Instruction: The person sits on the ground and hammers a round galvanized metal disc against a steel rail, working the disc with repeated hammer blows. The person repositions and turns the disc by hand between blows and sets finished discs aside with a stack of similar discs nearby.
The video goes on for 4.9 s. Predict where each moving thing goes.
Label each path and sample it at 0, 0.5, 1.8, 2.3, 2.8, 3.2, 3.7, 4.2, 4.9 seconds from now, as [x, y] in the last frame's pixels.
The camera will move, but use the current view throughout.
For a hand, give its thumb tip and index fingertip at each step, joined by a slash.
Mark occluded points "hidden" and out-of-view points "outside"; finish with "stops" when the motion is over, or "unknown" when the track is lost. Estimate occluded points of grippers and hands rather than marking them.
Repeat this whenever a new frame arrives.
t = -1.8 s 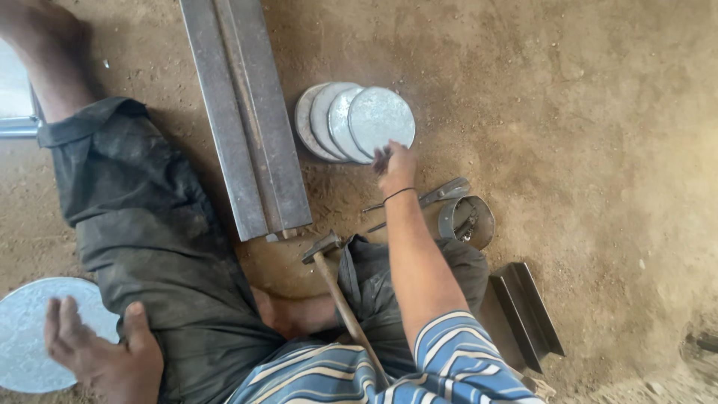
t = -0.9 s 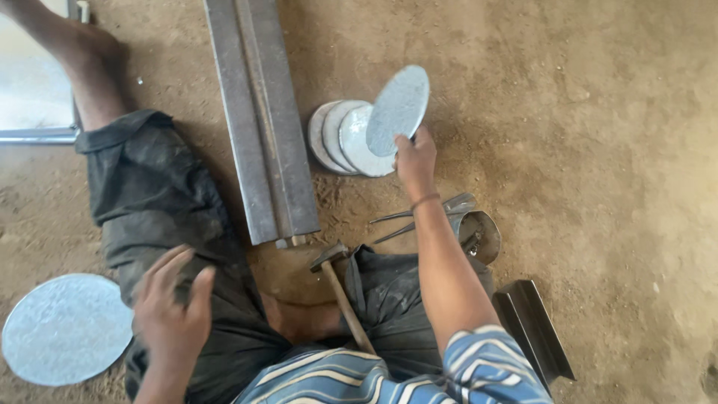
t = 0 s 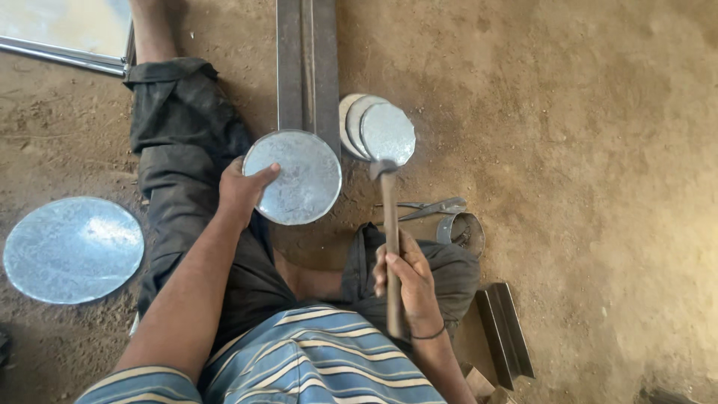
small galvanized metal disc: [292, 177] [287, 179] [287, 174] [286, 171] [287, 167] [286, 165] [277, 155] [305, 179] [294, 186]
wooden-handled hammer: [392, 233] [395, 179] [424, 208] [362, 213] [373, 212] [367, 223] [356, 225] [392, 197] [406, 199]
left hand: [272, 167]/[260, 161] [271, 169]/[262, 164] [265, 165]/[258, 165] [263, 160]/[257, 162] [261, 159]/[258, 160] [261, 157]/[257, 158] [255, 167]/[254, 167] [295, 158]/[266, 139] [278, 169]/[271, 165]
right hand: [384, 257]/[377, 240] [375, 200]/[366, 222] [410, 232]/[388, 254] [375, 221]/[373, 240] [377, 235]/[370, 258] [364, 241]/[361, 260] [355, 252]/[353, 269] [394, 232]/[382, 249] [392, 217]/[377, 232]

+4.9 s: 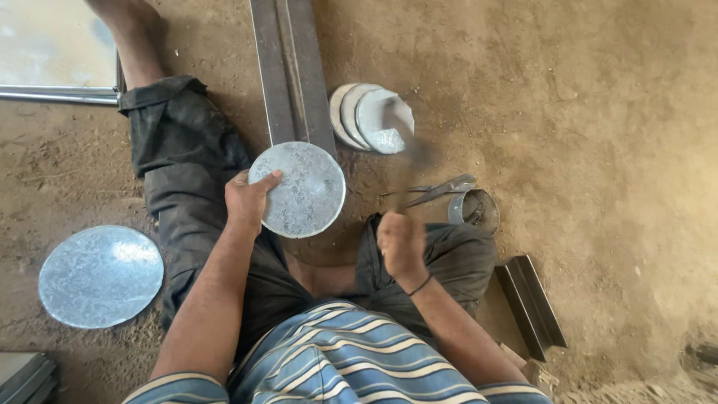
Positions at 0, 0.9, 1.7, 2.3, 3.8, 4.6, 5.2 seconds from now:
small galvanized metal disc: [296, 190] [286, 182] [282, 176] [281, 175] [289, 188] [292, 182] [296, 186]
wooden-handled hammer: [402, 185] [377, 187] [422, 190] [358, 211] [412, 189] [348, 185] [358, 193]
left hand: [277, 174]/[271, 172] [260, 171]/[256, 170] [251, 174]/[249, 172] [249, 178]/[247, 176] [286, 159]/[256, 154] [287, 151]/[256, 148] [277, 157]/[267, 159]
right hand: [395, 207]/[382, 224] [384, 202]/[377, 230] [399, 221]/[383, 231] [359, 232]/[363, 251] [398, 220]/[384, 234] [353, 199]/[356, 219] [372, 212]/[372, 235]

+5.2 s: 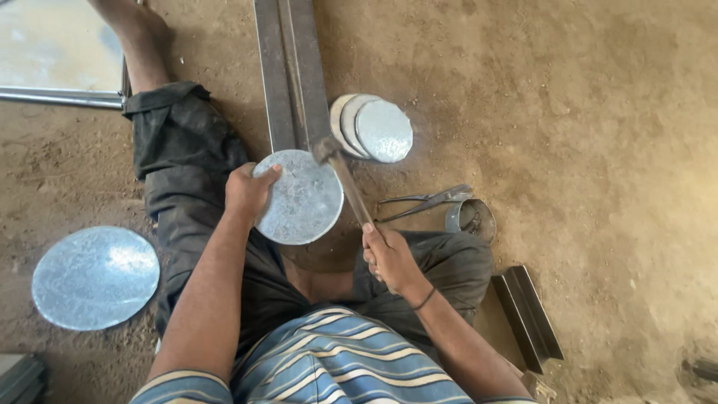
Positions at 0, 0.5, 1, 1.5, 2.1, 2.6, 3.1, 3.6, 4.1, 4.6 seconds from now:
small galvanized metal disc: [296, 196] [293, 195] [290, 191] [287, 184] [284, 183] [283, 182] [283, 182] [286, 182] [286, 179] [285, 176]
wooden-handled hammer: [357, 204] [402, 182] [375, 191] [362, 183] [363, 207] [368, 210] [371, 207] [384, 197] [367, 197] [374, 237]
left hand: [280, 168]/[269, 169] [270, 171]/[264, 175] [273, 164]/[262, 170] [280, 154]/[258, 150] [259, 159]/[254, 162] [253, 162]/[249, 164] [251, 168]/[251, 168] [255, 164]/[256, 167] [261, 156]/[249, 159] [265, 163]/[253, 173]
right hand: [371, 224]/[370, 246] [404, 210]/[393, 231] [378, 211]/[375, 236] [365, 200]/[367, 223] [376, 213]/[371, 235] [372, 223]/[373, 247] [379, 235]/[376, 260] [384, 221]/[378, 244] [367, 216]/[369, 226] [364, 259]/[370, 263]

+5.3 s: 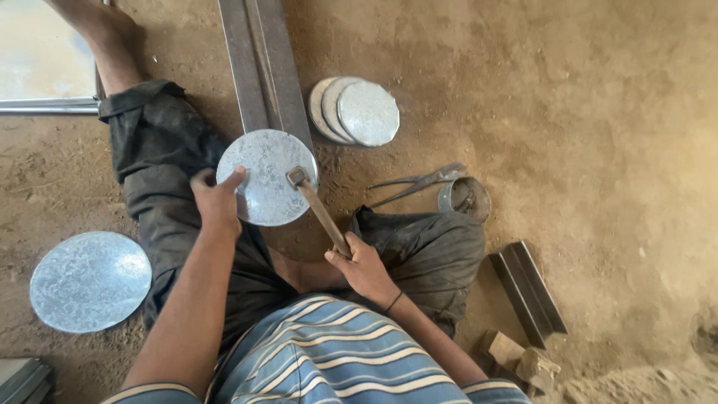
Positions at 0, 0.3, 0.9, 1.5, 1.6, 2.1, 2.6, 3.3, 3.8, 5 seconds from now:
small galvanized metal disc: [267, 177] [269, 179] [269, 179] [268, 176] [267, 175] [265, 175] [269, 176] [269, 176] [268, 176] [274, 160]
wooden-handled hammer: [325, 219] [368, 160] [389, 181] [362, 185] [389, 164] [361, 188] [344, 176] [343, 188] [363, 191] [404, 204]
left hand: [241, 169]/[215, 167] [253, 162]/[240, 161] [247, 161]/[242, 161] [242, 162]/[234, 161] [242, 163]/[238, 166] [240, 165]/[232, 166] [243, 165]/[237, 164] [244, 165]/[238, 167] [241, 166]/[238, 166] [264, 144]/[232, 138]
right hand: [325, 250]/[335, 250] [370, 221]/[365, 226] [369, 213]/[358, 221] [366, 203]/[365, 225] [386, 201]/[377, 223] [361, 215]/[360, 236] [348, 200]/[349, 218] [351, 202]/[353, 225] [364, 219]/[363, 240] [397, 209]/[385, 221]

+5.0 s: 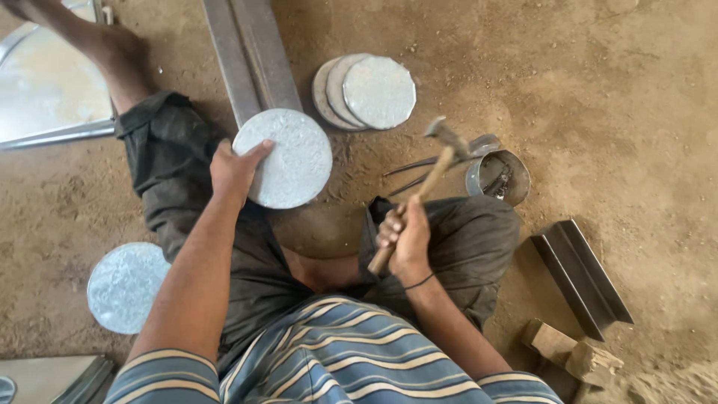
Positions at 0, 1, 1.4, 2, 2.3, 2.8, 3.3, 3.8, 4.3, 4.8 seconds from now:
wooden-handled hammer: [421, 193] [384, 194] [399, 189] [365, 206] [377, 202] [375, 197] [401, 189] [385, 205] [362, 209] [381, 197]
left hand: [268, 144]/[239, 142] [259, 151]/[244, 155] [252, 156]/[236, 163] [268, 143]/[238, 142] [264, 143]/[240, 149] [257, 161]/[244, 170] [265, 150]/[245, 154] [257, 156]/[242, 164] [253, 167]/[241, 172] [265, 153]/[249, 159]
right hand: [412, 199]/[400, 213] [381, 207]/[374, 223] [392, 203]/[380, 219] [370, 210]/[367, 226] [386, 204]/[378, 222] [382, 204]/[374, 221] [398, 203]/[384, 219] [390, 206]/[379, 225] [369, 216]/[364, 233] [387, 208]/[372, 228]

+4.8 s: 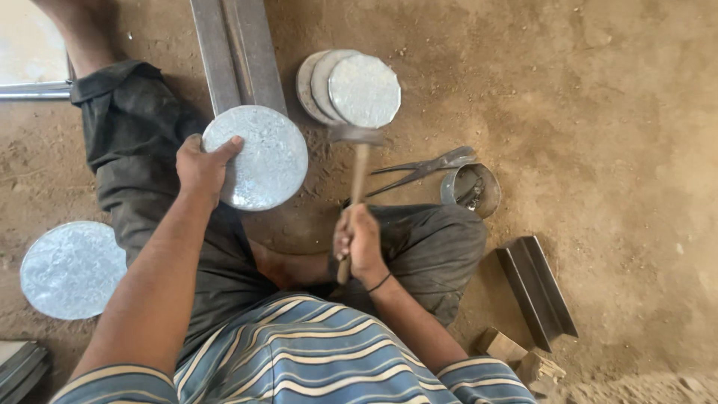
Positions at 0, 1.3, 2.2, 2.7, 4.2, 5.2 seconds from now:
wooden-handled hammer: [357, 198] [379, 206] [339, 218] [342, 207] [337, 219] [376, 203]
left hand: [241, 140]/[222, 143] [215, 135]/[188, 131] [223, 158]/[210, 162] [229, 146]/[217, 145] [240, 145]/[211, 127] [223, 153]/[215, 160]
right hand: [361, 209]/[344, 228] [376, 207]/[360, 224] [345, 214]/[336, 236] [351, 211]/[340, 232] [343, 225]/[337, 245] [369, 209]/[355, 228]

